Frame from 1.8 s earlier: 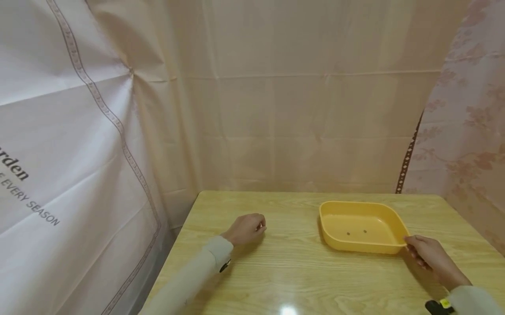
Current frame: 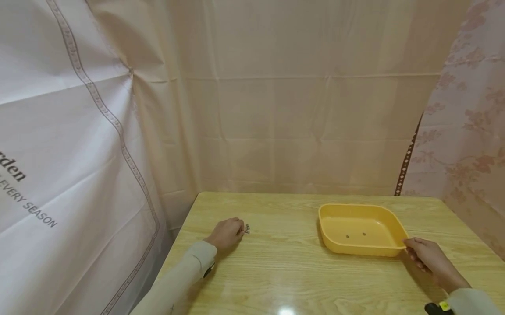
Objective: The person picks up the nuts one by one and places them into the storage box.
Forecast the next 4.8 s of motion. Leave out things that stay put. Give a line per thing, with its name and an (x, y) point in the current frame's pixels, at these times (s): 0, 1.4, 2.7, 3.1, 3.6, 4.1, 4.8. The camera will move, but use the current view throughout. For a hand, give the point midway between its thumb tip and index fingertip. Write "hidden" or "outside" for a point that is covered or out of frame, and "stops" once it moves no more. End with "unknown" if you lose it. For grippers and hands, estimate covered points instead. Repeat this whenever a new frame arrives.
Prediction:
small metal nut: hidden hidden (252, 228) (256, 228) (260, 228) (268, 226) (278, 227)
left hand: (244, 232) (244, 231) (254, 230) (258, 228) (263, 227) (271, 227) (280, 226)

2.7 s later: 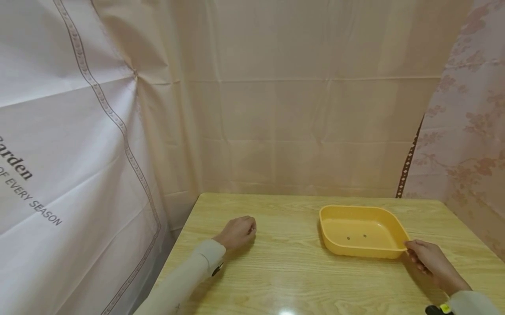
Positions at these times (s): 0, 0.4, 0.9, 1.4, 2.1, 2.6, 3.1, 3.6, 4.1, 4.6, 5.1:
small metal nut: (253, 229) (257, 229) (262, 228) (269, 227) (279, 228) (285, 228) (289, 228) (297, 228) (303, 228) (311, 229) (319, 230)
left hand: (255, 230) (259, 229) (265, 228) (272, 228) (281, 227) (287, 227) (292, 227) (299, 227) (305, 228) (313, 229) (321, 230)

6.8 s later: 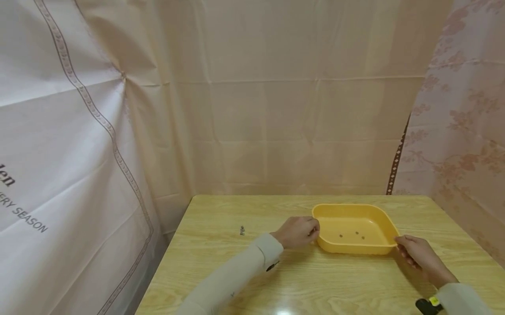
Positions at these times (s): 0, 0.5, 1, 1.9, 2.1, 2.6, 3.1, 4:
left hand: (319, 232) (301, 230) (279, 229) (245, 233) stops

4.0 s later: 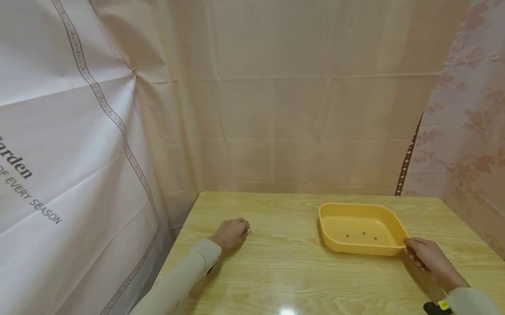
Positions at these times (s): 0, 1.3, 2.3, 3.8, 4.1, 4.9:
small metal nut: hidden (250, 231) (262, 228) (279, 226) (282, 226) (293, 225)
left hand: (249, 231) (253, 230) (265, 228) (281, 225) (284, 226) (295, 225)

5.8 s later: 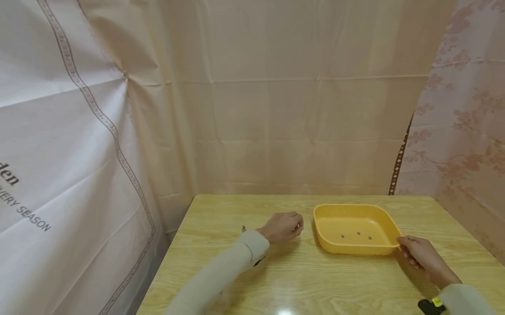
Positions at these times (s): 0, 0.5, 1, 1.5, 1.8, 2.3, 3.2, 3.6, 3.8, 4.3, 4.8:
small metal nut: (300, 227) (305, 227) (309, 228) (314, 228) (316, 227) (320, 229) (350, 242) stops
left hand: (302, 227) (307, 228) (312, 229) (317, 230) (318, 229) (322, 231) (318, 232) (303, 231) (296, 231) (277, 232) (258, 231)

